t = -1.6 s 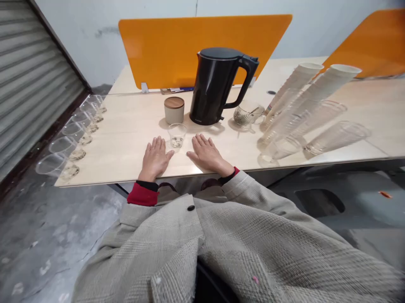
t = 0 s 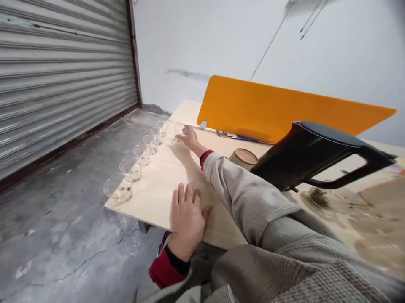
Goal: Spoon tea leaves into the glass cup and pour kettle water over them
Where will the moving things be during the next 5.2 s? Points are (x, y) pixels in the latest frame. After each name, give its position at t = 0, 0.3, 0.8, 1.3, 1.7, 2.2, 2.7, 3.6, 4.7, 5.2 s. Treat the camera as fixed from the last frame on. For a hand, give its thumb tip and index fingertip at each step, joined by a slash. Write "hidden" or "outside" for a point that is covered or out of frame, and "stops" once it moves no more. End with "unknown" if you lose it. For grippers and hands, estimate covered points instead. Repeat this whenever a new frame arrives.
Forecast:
clear plastic cup: (178, 135) (175, 133) (174, 132) (173, 132) (173, 132) (174, 126) stops
clear plastic cup: outside outside outside outside outside outside outside outside (253, 185) (248, 184)
left hand: (207, 205)/(198, 190) (208, 206)/(198, 191) (207, 208)/(199, 191) (205, 207)/(198, 191) (205, 207)/(198, 192) (203, 204)/(195, 189) (207, 200)/(197, 186) (211, 199)/(196, 183) (201, 198)/(191, 184) (200, 199)/(191, 185)
right hand: (173, 133)/(183, 125) (172, 132)/(180, 123) (173, 132)/(181, 122) (171, 133)/(179, 122) (172, 135)/(181, 122) (178, 152)/(186, 132) (402, 277)/(391, 273) outside (244, 183)/(240, 186) (238, 183)/(235, 186)

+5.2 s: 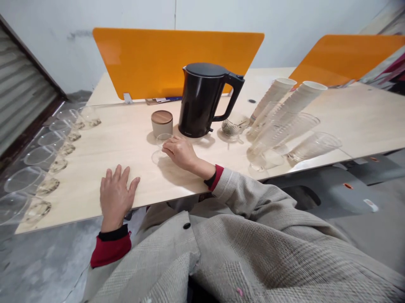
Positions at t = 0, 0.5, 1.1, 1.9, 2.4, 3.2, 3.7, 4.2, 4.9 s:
beige ceramic tea canister: (163, 126) (163, 126) (161, 127) (174, 114) (164, 174) (171, 168) (168, 167) (169, 168) (171, 170)
round wooden lid: (162, 117) (162, 117) (160, 116) (179, 97) (167, 167) (193, 145) (204, 159) stops
long gold spoon: (239, 125) (239, 125) (239, 125) (239, 125) (239, 125) (239, 125) (239, 125) (236, 125) (191, 161)
left hand: (135, 177)/(128, 169) (136, 178)/(127, 169) (135, 177)/(128, 169) (136, 177)/(128, 166) (178, 184)/(160, 155) (180, 180)/(160, 158) (178, 177)/(158, 158) (179, 179)/(159, 159) (181, 181)/(159, 159)
right hand: (162, 149)/(163, 152) (185, 135)/(182, 130) (152, 122)/(156, 106) (164, 111)/(168, 81) (161, 181)/(155, 154) (181, 153)/(183, 132) (217, 140)/(228, 128) (241, 115)/(235, 122) (207, 167)/(198, 167)

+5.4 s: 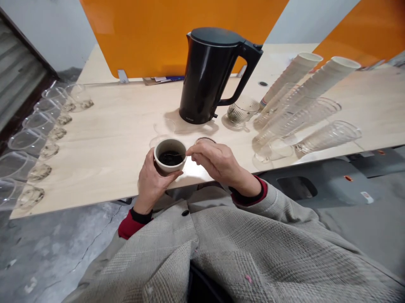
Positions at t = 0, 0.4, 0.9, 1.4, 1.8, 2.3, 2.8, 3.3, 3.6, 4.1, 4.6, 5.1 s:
beige ceramic tea canister: (170, 158) (171, 157) (170, 157) (170, 157) (170, 157) (169, 156) (169, 157) (171, 160) (174, 161) (168, 167) (167, 165) (124, 137)
round wooden lid: (205, 141) (205, 141) (205, 141) (205, 141) (205, 141) (205, 141) (205, 141) (203, 149) (202, 144) (165, 160) (166, 160) (116, 122)
long gold spoon: (184, 155) (188, 143) (198, 114) (180, 119) (180, 118) (265, 98) (249, 108) (247, 112) stops
left hand: (180, 170)/(158, 147) (181, 170)/(157, 147) (181, 170)/(158, 146) (180, 169)/(157, 146) (180, 169)/(157, 147) (178, 168)/(156, 146) (178, 168)/(156, 146) (181, 171)/(158, 149) (183, 173)/(161, 151) (179, 171)/(161, 150) (178, 173)/(159, 147) (137, 142)/(109, 125)
right hand: (193, 155)/(185, 159) (213, 132)/(205, 137) (235, 102)/(218, 109) (197, 109)/(189, 115) (196, 110)/(188, 115) (286, 99)/(270, 100) (251, 108)/(254, 101) (195, 152)/(196, 138) (195, 152)/(194, 128) (159, 171)/(154, 149) (157, 176)/(150, 150) (196, 149)/(189, 149)

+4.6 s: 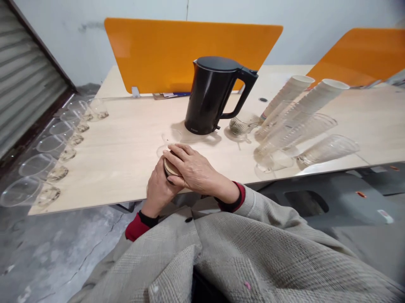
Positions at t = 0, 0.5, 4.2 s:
beige ceramic tea canister: (173, 171) (137, 143) (167, 125)
round wooden lid: (173, 164) (132, 130) (167, 114)
left hand: (183, 178)/(166, 154) (147, 148)/(124, 133) (177, 163)/(170, 147)
right hand: (164, 180)/(159, 155) (200, 157)/(194, 157) unknown

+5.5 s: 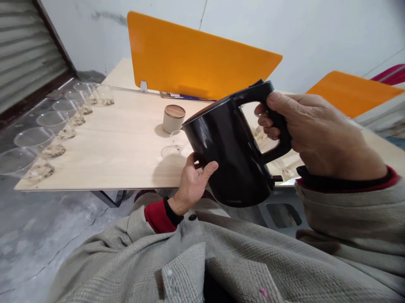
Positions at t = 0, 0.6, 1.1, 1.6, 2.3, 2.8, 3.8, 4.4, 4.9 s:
black electric kettle: (229, 153) (224, 154) (222, 154) (221, 153) (223, 151) (235, 145) (217, 99) stops
left hand: (218, 161)/(207, 155) (211, 158)/(204, 155) (209, 158)/(203, 156) (207, 156)/(203, 156) (213, 155)/(205, 152) (224, 163)/(207, 144) (155, 152)/(153, 148) stops
right hand: (265, 94)/(260, 116) (251, 94)/(248, 115) (242, 95)/(244, 115) (238, 96)/(239, 115) (259, 92)/(255, 113) (308, 100)/(303, 125) (255, 75)/(244, 99) (266, 84)/(246, 98) unknown

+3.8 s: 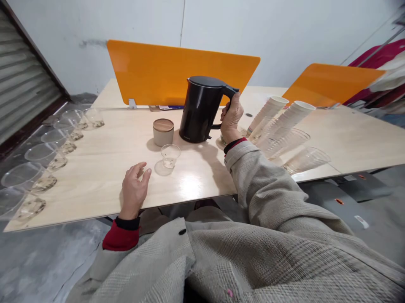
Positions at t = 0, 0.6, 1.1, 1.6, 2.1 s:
left hand: (149, 169)/(146, 165) (149, 169)/(147, 165) (149, 169)/(147, 165) (149, 170)/(147, 165) (145, 130)/(145, 128)
right hand: (234, 83)/(228, 107) (247, 89)/(231, 103) unknown

